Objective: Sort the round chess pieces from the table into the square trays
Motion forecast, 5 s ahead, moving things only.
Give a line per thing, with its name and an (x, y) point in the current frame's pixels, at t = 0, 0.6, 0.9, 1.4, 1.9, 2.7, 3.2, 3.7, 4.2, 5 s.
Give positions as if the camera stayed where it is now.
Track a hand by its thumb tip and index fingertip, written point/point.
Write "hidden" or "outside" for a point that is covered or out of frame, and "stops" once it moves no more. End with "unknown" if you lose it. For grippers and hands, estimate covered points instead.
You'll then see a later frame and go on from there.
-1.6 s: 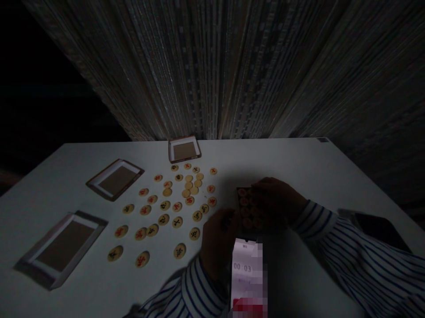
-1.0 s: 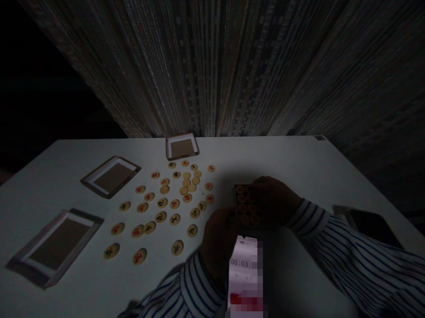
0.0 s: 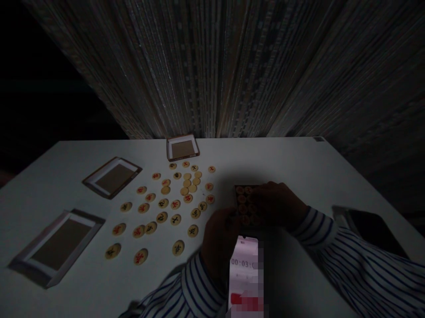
round chess piece with red character: (212, 169) (212, 169) (217, 170) (231, 175) (263, 186) hidden hidden hidden hidden hidden
left hand: (238, 219)/(238, 210) (196, 171)/(200, 168) (196, 172)/(200, 171) (224, 175)/(227, 176) (253, 188)/(255, 190) (233, 195)/(235, 196) (234, 198)/(236, 199) (235, 201)/(236, 202) (235, 210)/(237, 207) (240, 221)/(243, 216)
right hand: (255, 202)/(252, 199) (213, 173)/(212, 164) (211, 172)/(211, 171) (228, 181)/(226, 173) (267, 192)/(260, 185) (261, 193)/(257, 191) (260, 194)/(252, 191) (261, 193)/(253, 192) (270, 193)/(263, 190) (278, 209)/(266, 199)

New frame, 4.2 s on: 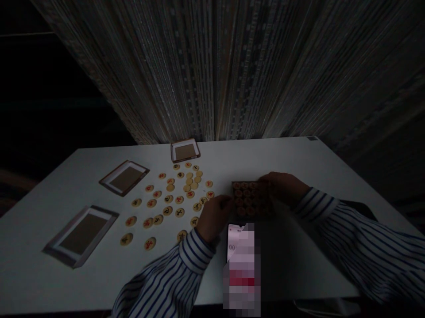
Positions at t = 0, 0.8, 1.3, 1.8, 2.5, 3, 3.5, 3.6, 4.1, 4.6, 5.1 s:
round chess piece with red character: (162, 175) (162, 175) (162, 175) (162, 175) (162, 175) (158, 178) (183, 192) (196, 191) hidden hidden hidden
left hand: (232, 201)/(234, 200) (236, 211)/(240, 208) (226, 219)/(230, 213) (197, 235)/(203, 223) (135, 192)/(141, 187) (139, 185)/(147, 183) (179, 188)/(185, 188) (192, 189)/(196, 186) (247, 192)/(249, 186) (234, 190)/(236, 188) (232, 190)/(233, 189)
right hand: (264, 187)/(258, 185) (271, 201)/(261, 194) (270, 205)/(264, 200) unknown

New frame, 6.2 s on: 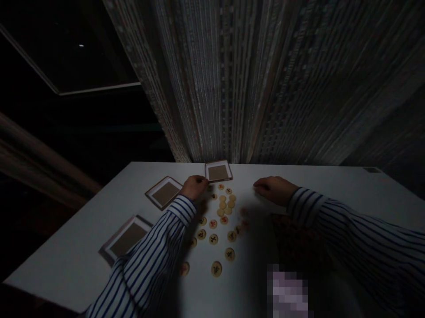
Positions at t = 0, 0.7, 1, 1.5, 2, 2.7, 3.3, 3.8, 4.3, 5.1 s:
printed chess box lid: (218, 171) (218, 167) (223, 162) (250, 206) (277, 232) (307, 215) (302, 230) (299, 232) (296, 233) (295, 233)
left hand: (207, 181)/(208, 184) (207, 176)/(208, 174) (209, 179)/(210, 174) (222, 202)/(229, 203) (260, 226)/(264, 207) (294, 248)/(280, 219) (291, 243)/(290, 238) (291, 247)/(287, 244) (289, 246)/(280, 228) (296, 238)/(289, 216)
right hand: (256, 188)/(253, 187) (231, 172)/(230, 173) (240, 171)/(238, 168) (296, 232)/(283, 220) (337, 245)/(319, 209) (354, 234)/(338, 218) (327, 266)/(319, 236) unknown

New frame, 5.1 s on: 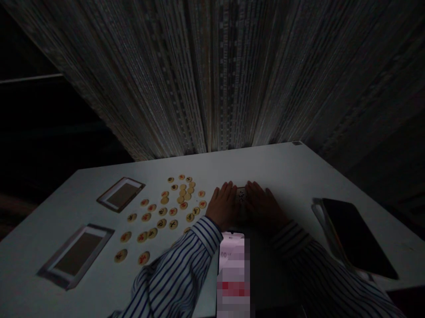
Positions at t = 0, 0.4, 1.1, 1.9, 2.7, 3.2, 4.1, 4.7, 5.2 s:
square tray filled with chess pieces: hidden hidden (243, 212) (246, 197) (274, 163) (272, 163) (270, 163) (274, 162) (270, 166)
printed chess box lid: (242, 201) (242, 203) (242, 204) (244, 190) (273, 158) (272, 159) (270, 158) (273, 158) (269, 163)
left hand: (240, 204)/(236, 189) (239, 204)/(234, 189) (231, 199)/(230, 199) (227, 184)/(229, 183) (259, 154)/(261, 155) unknown
right hand: (248, 203)/(244, 189) (249, 199)/(248, 187) (256, 201)/(250, 196) (261, 187)/(258, 181) unknown

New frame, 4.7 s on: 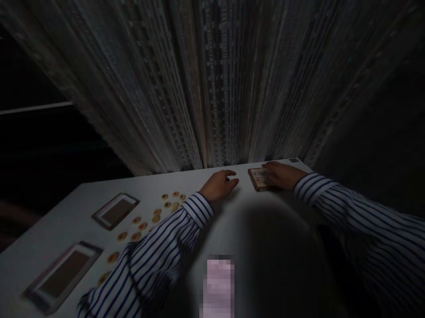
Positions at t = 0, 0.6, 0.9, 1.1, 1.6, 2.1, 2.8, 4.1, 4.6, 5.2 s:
empty white square tray: (64, 275) (64, 275) (64, 275) (64, 275) (64, 275) (66, 275) (65, 252) (216, 230) stops
left hand: (238, 181)/(235, 175) outside/(162, 299) outside outside outside/(147, 314) (11, 314)/(16, 307) (3, 306)/(6, 285) (191, 257)/(197, 242) (199, 284)/(210, 271) (194, 251)/(200, 239)
right hand: (266, 177)/(261, 167) (225, 263)/(223, 240) (226, 310)/(220, 282) (222, 305)/(218, 278) (208, 287)/(204, 270) (78, 262)/(92, 258) (77, 251)/(86, 245) (235, 237)/(235, 234) (231, 269)/(228, 253) (227, 259)/(225, 250)

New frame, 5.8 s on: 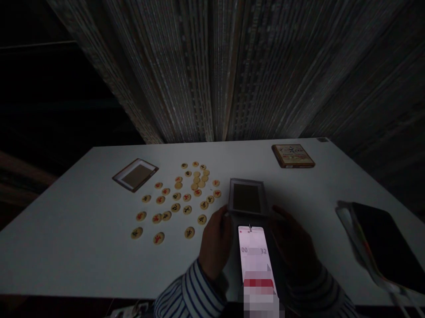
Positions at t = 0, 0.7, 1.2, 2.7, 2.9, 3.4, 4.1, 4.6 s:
left hand: (227, 219)/(228, 207) (229, 222)/(229, 208) (229, 223)/(228, 209) (217, 241)/(223, 233) (221, 244)/(228, 243) (222, 246)/(229, 238) (227, 232)/(230, 222) (223, 225)/(227, 219)
right hand: (270, 220)/(270, 207) (270, 219)/(267, 208) (269, 220)/(267, 209) (278, 223)/(274, 215) (272, 229)/(267, 223) (268, 232)/(261, 224) (276, 212)/(271, 202) (275, 216)/(273, 205)

